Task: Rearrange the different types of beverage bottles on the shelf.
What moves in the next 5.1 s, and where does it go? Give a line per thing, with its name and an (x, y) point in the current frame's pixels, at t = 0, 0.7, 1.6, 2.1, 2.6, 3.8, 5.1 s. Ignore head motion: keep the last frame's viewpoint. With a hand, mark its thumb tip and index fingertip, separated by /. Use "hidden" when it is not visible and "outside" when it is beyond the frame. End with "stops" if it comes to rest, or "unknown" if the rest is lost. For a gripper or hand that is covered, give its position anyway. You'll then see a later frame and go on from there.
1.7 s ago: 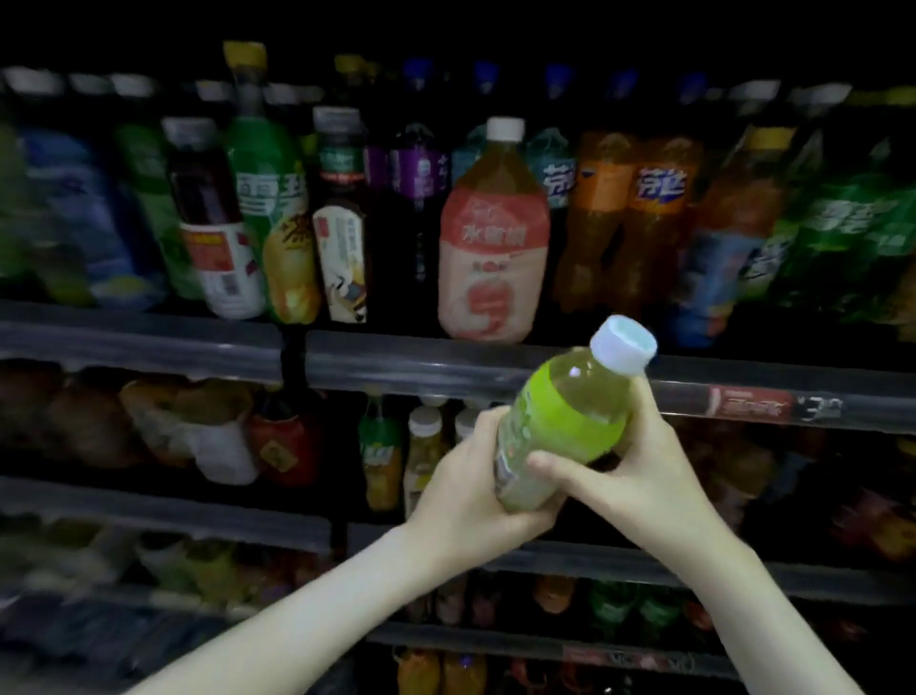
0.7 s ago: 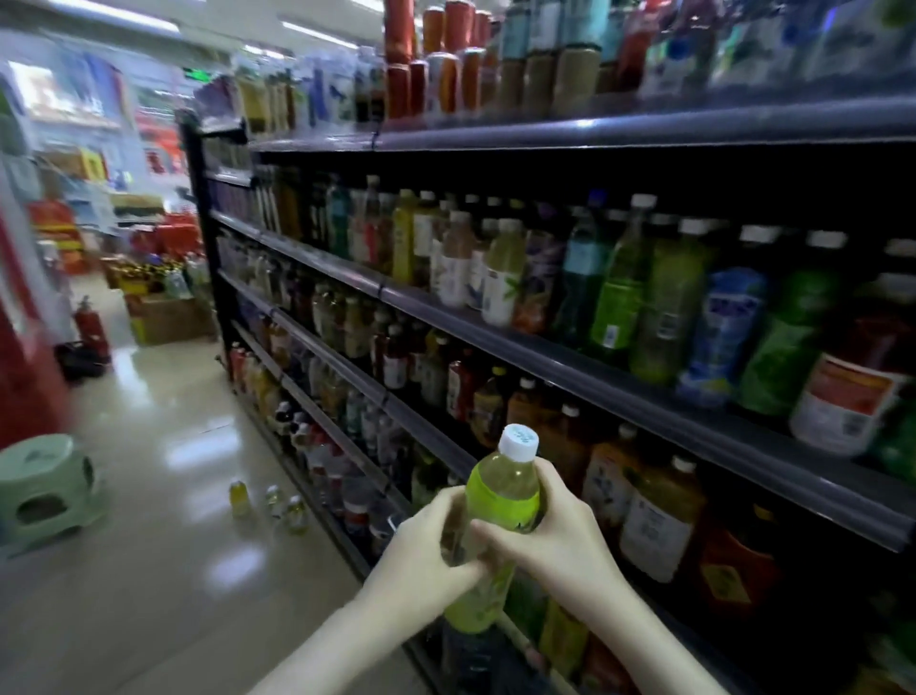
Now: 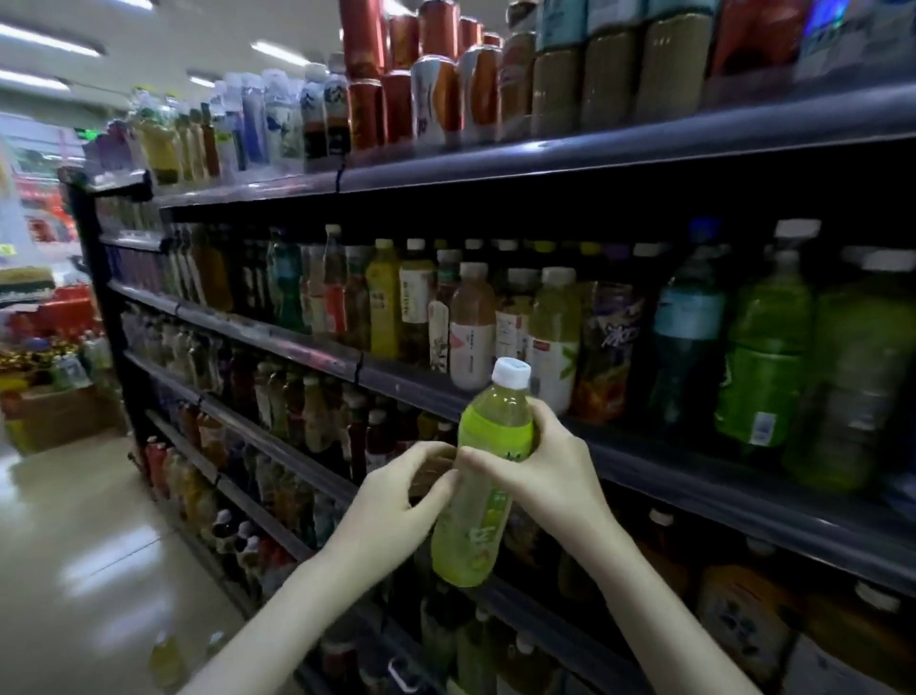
lime-green drink bottle with white cap: (482, 476) (727, 447) outside outside (844, 365) (862, 400) (409, 333)
green soda bottle with white cap: (766, 347) (766, 347) (766, 347) (783, 326) (597, 349) (742, 343) (684, 328)
left hand: (459, 470)/(469, 448) (660, 418)/(681, 364) outside (830, 356)/(748, 261) (669, 367)/(575, 316) (788, 368)/(705, 285) (411, 295)/(409, 256)
right hand: (460, 451)/(490, 407) (698, 428)/(779, 391) outside outside (809, 361)/(914, 315) (826, 383)/outside (410, 319)/(433, 293)

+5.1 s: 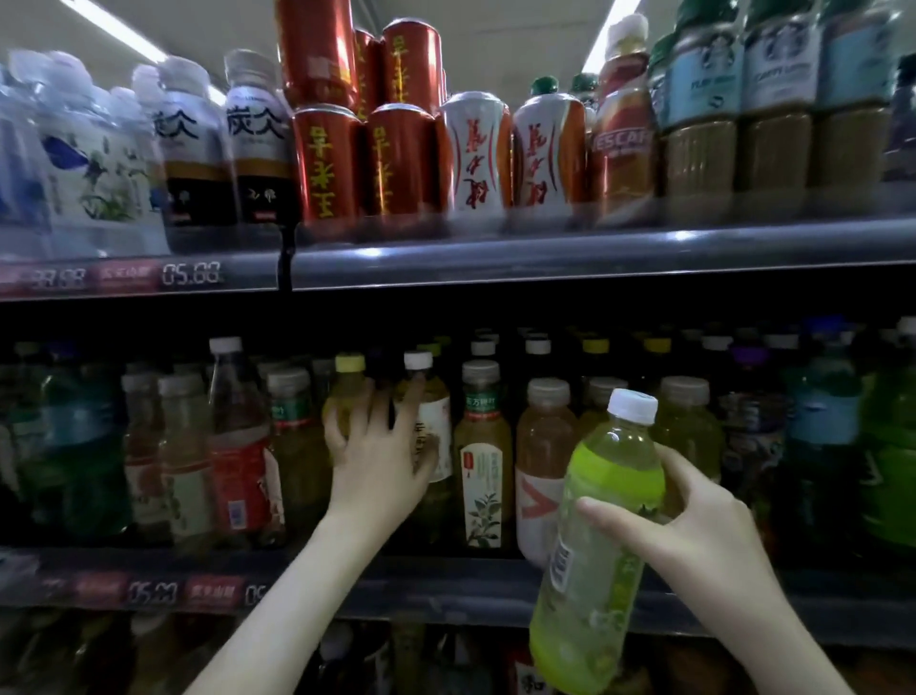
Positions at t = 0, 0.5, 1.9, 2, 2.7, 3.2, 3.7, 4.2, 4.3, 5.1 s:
lime-green drink bottle with white cap: (598, 545) (565, 506) (636, 557) (637, 561) (571, 653) outside outside outside outside outside
yellow tea bottle with leafy white label: (484, 461) (484, 461) (490, 465) (490, 465) (434, 532) outside outside outside outside outside
left hand: (429, 439)/(408, 377) (435, 431)/(404, 376) (504, 411)/(466, 341) (502, 415)/(468, 357) (420, 489)/(389, 444) outside outside outside outside outside
right hand: (577, 513)/(616, 462) (547, 479)/(585, 432) (605, 527)/(634, 455) (604, 530)/(638, 460) (550, 642)/(568, 570) outside outside outside outside outside

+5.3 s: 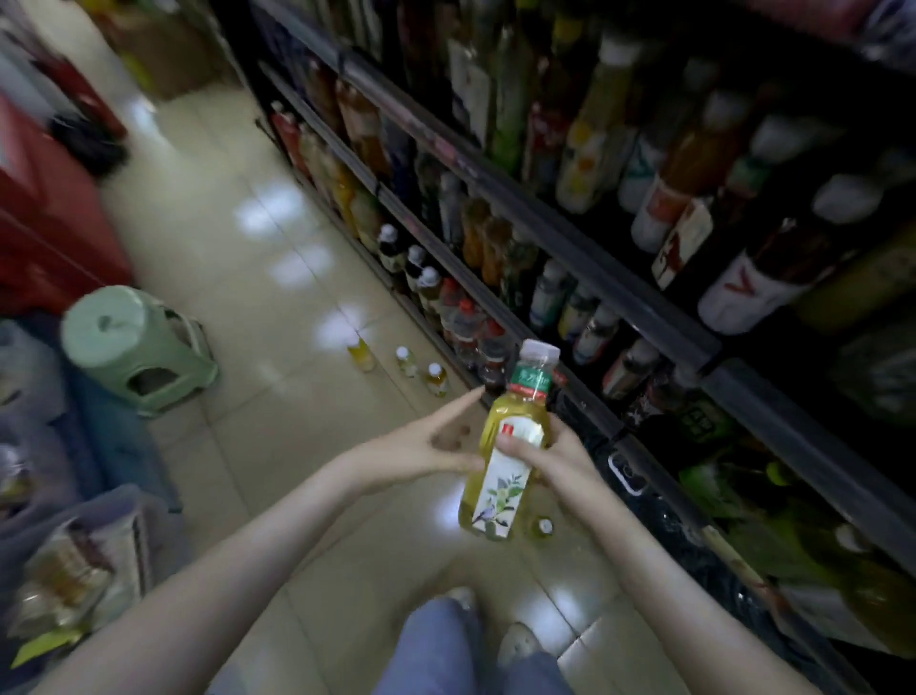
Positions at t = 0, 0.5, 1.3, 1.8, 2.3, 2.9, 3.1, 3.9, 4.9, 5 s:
yellow tea bottle with leafy white label: (508, 444) (273, 194) outside outside outside outside outside outside outside outside
left hand: (495, 466)/(491, 388) (290, 255)/(305, 169) outside outside outside outside outside outside outside outside
right hand: (492, 446)/(504, 421) (280, 180)/(303, 187) outside outside outside outside outside outside outside outside

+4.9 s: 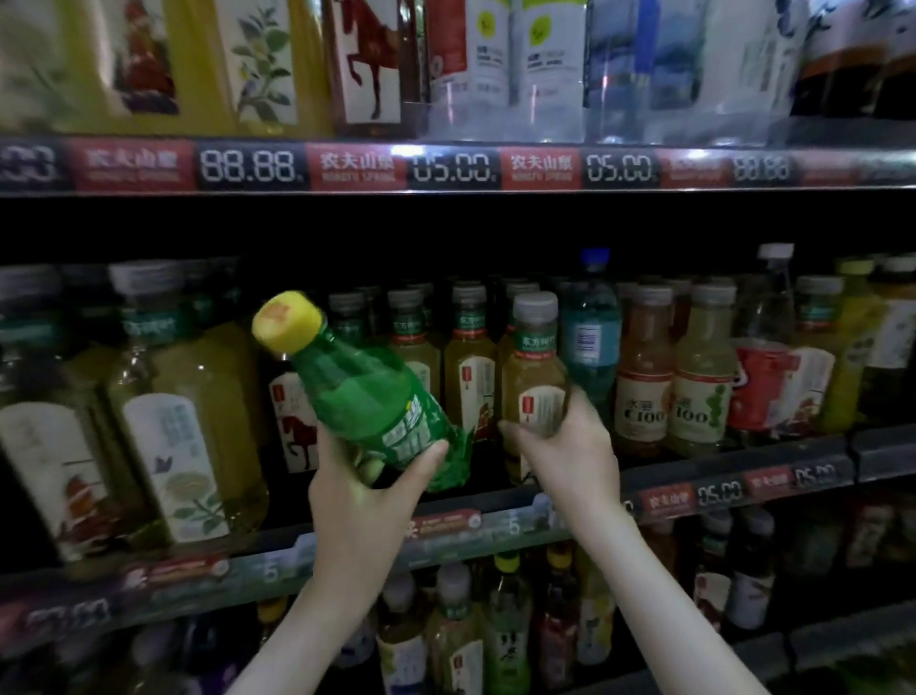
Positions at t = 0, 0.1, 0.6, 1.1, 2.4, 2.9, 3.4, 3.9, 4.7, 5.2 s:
yellow tea bottle with leafy white label: (534, 390) (533, 387) (526, 387) (546, 409) hidden hidden hidden hidden hidden hidden
green Sprite bottle with yellow cap: (375, 401) (378, 400) (372, 413) (611, 559) outside outside outside outside outside outside
left hand: (446, 447)/(372, 386) (441, 447)/(382, 390) (427, 486)/(370, 403) (634, 655)/(593, 505) outside outside outside outside outside outside
right hand: (502, 421)/(546, 388) (503, 414)/(553, 381) (486, 413)/(540, 351) (575, 588)/(591, 538) outside outside outside outside outside outside

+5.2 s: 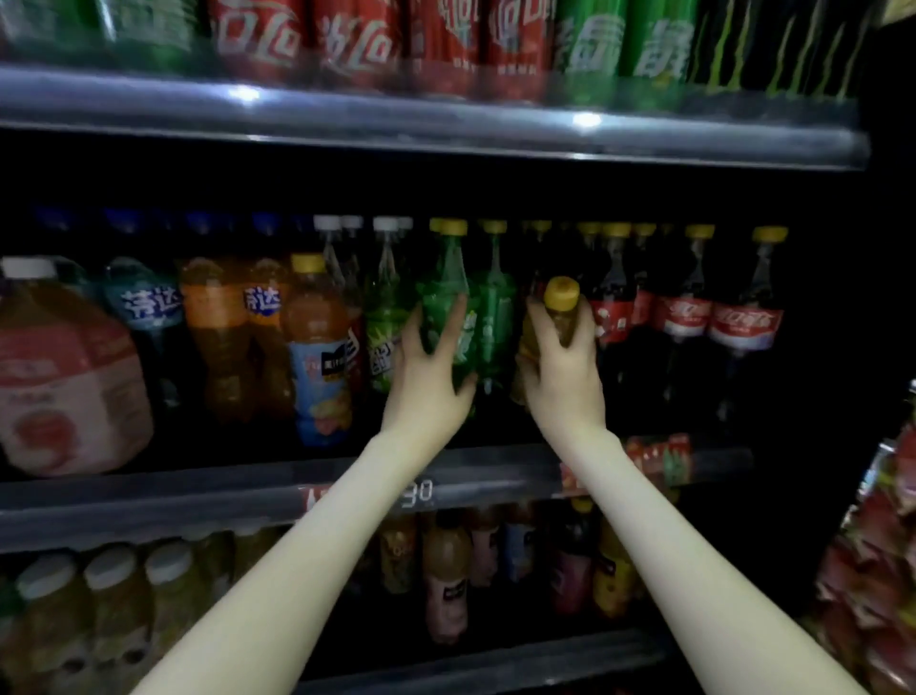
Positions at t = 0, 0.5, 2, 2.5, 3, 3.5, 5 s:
orange juice bottle with yellow cap: (548, 344) (526, 501) (397, 567) (397, 567) hidden hidden hidden
left hand: (475, 367)/(462, 287) (450, 568)/(413, 498) (265, 645)/(240, 601) outside outside outside outside
right hand: (530, 358)/(525, 300) (475, 529)/(490, 500) (326, 682)/(341, 617) outside outside outside outside

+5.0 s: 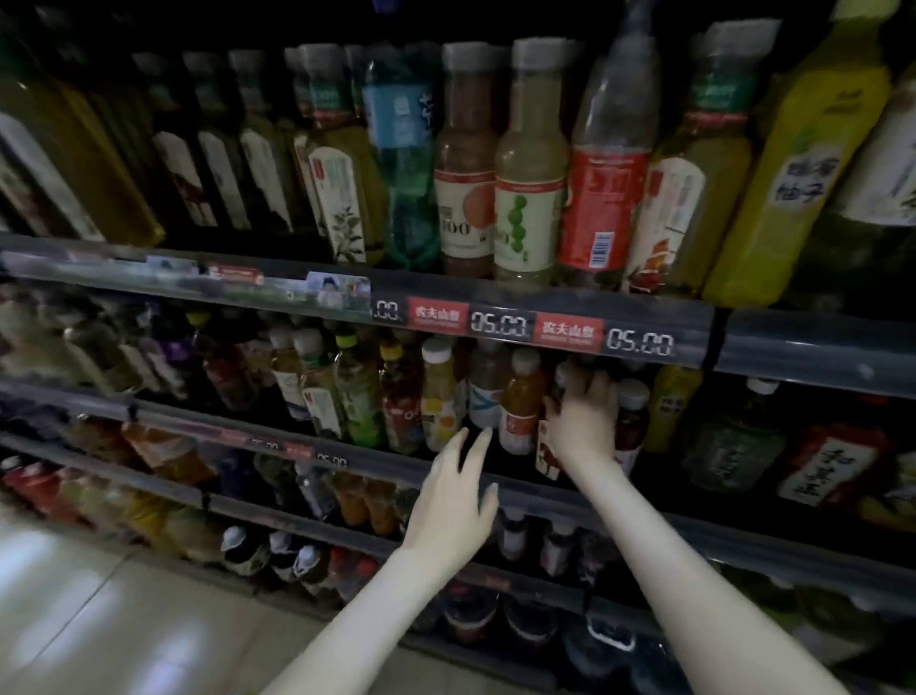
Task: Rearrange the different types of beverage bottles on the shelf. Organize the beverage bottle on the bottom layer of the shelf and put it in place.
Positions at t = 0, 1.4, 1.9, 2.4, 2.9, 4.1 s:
dark red tea bottle with horse label: (558, 423) (34, 172) (95, 154) (133, 155) (125, 159) hidden
teal soda bottle with blue cap: (401, 143) (401, 143) (401, 143) (401, 143) (401, 143) (268, 95)
left hand: (498, 475)/(489, 418) (100, 230)/(43, 145) (121, 221)/(30, 131) (128, 208)/(37, 128) (259, 221)/(226, 136) (342, 253)/(302, 108)
right hand: (550, 399)/(578, 365) (63, 228)/(62, 159) (94, 163)/(130, 125) (134, 206)/(174, 141) (319, 185)/(345, 100) (234, 134)/outside

